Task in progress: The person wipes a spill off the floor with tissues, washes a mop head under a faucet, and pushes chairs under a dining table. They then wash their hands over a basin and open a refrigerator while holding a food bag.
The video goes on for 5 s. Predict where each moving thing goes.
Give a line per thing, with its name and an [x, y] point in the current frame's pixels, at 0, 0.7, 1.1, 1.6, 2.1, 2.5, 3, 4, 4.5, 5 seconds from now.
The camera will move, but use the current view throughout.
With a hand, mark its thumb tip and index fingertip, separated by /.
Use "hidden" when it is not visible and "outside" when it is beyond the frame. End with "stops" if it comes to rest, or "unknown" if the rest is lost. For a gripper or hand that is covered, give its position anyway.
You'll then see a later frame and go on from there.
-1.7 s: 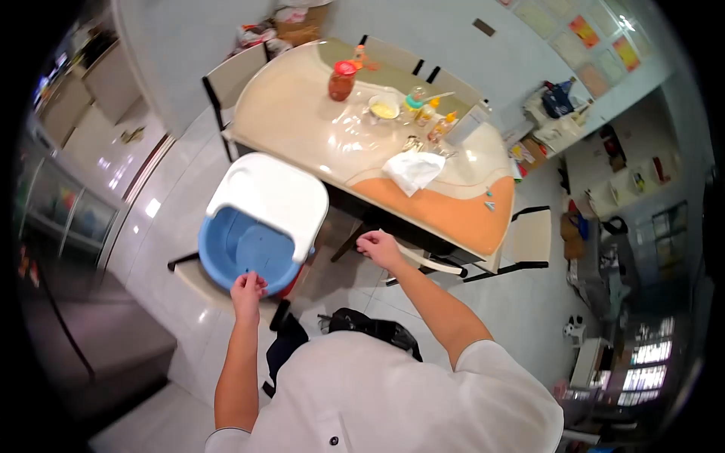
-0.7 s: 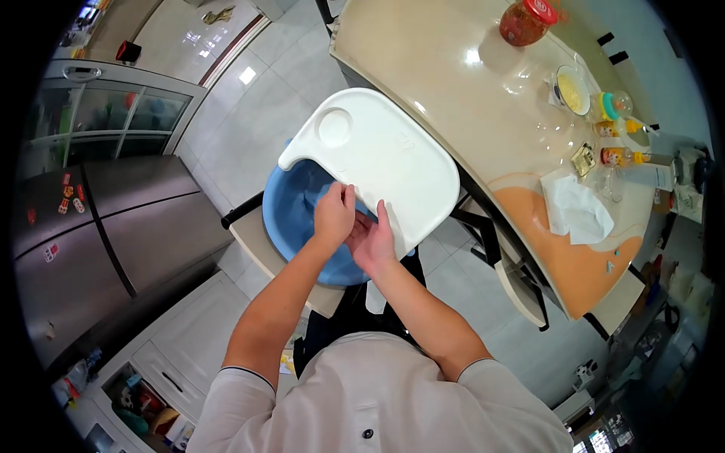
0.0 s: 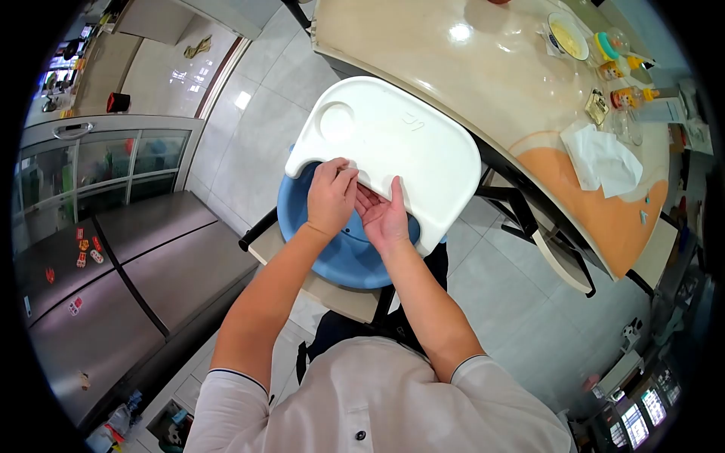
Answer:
left hand: [354, 180]/[353, 174] [383, 228]/[389, 219] [416, 152]/[422, 124] [411, 143]/[418, 120] [408, 133]/[413, 127] [415, 160]/[420, 147] [406, 197]/[415, 180] [397, 232]/[406, 220] [394, 240]/[409, 229] [385, 240]/[397, 229]
right hand: [399, 177]/[367, 174] [409, 185]/[368, 186] [413, 190]/[381, 188] [419, 188]/[385, 184] [418, 188]/[382, 186] [418, 190]/[381, 188] [424, 192]/[394, 185] [432, 196]/[393, 182] [436, 200]/[393, 186] [415, 206]/[388, 200]

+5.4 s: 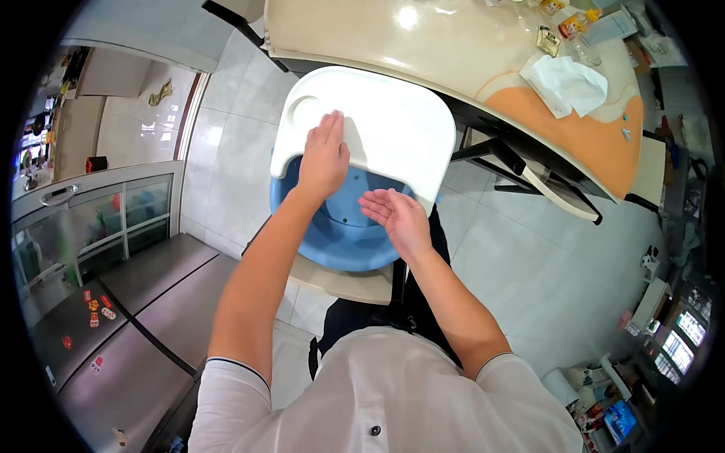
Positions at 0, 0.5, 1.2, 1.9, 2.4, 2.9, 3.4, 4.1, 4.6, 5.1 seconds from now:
left hand: [341, 143]/[341, 124] [327, 165]/[332, 152] [358, 224]/[353, 222] [360, 217]/[359, 224] [240, 301]/[243, 307] [124, 293]/[125, 297] [97, 240]/[96, 241] [62, 154]/[62, 153] [60, 163]/[59, 161] [57, 164]/[57, 163]
right hand: [394, 189]/[376, 194] [427, 204]/[407, 208] [438, 262]/[422, 262] [456, 267]/[437, 269] [309, 279]/[296, 286] [137, 276]/[137, 280] [101, 156]/[101, 163] [56, 124]/[55, 130] [57, 123]/[57, 127] [51, 134]/[52, 137]

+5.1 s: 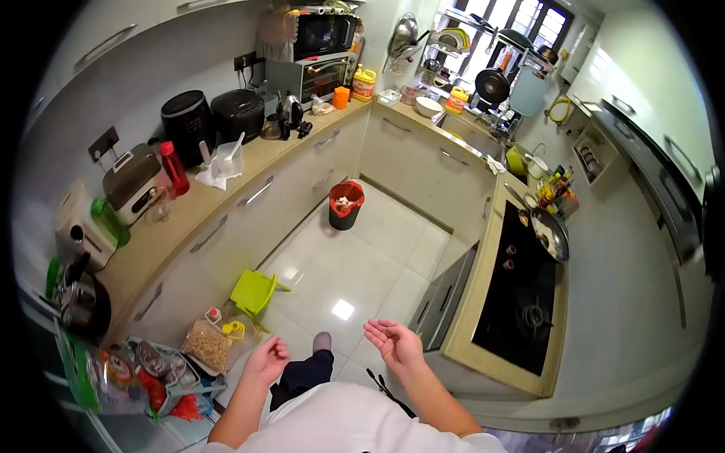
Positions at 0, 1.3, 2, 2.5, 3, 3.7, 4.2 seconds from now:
clear plastic bag of food: [322, 108] [322, 108] [322, 108] [322, 108] [322, 108] [329, 104] [324, 139]
left hand: [275, 335]/[276, 339] [358, 171]/[358, 173] [344, 174]/[348, 183] [344, 170]/[355, 175] [349, 164]/[351, 168] [327, 101]/[324, 99] [328, 132]/[323, 130]
right hand: [390, 328]/[379, 321] [359, 175]/[351, 177] [361, 167]/[356, 174] [351, 171]/[350, 178] [352, 177]/[353, 181] [360, 125]/[361, 124] [337, 94]/[346, 94]

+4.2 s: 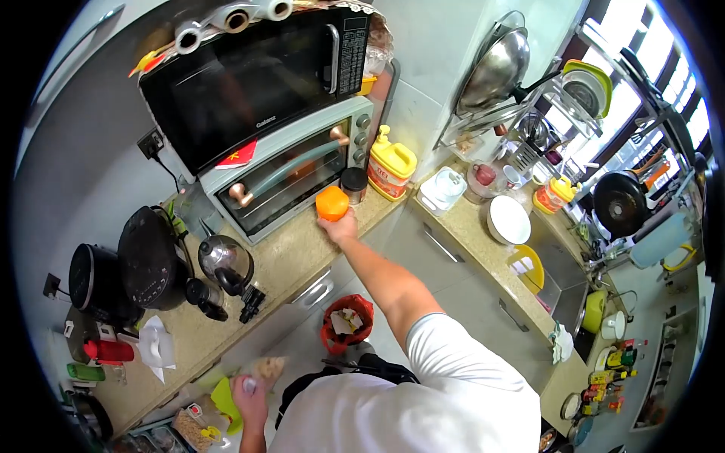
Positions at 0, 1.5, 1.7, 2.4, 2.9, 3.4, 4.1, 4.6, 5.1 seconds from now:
clear plastic bag of food: [265, 373] [231, 420] [211, 423] outside hidden hidden hidden hidden hidden
orange plastic container: [332, 205] [305, 217] [305, 217] hidden hidden hidden hidden hidden hidden
small black clamp-like device: [252, 304] [244, 322] [218, 369] outside hidden hidden hidden hidden hidden
left hand: [263, 383]/[255, 380] [220, 432]/[224, 425] [198, 440]/[203, 435] outside unknown
right hand: [319, 219]/[345, 207] [235, 327]/[231, 318] [203, 359]/[200, 369] outside unknown

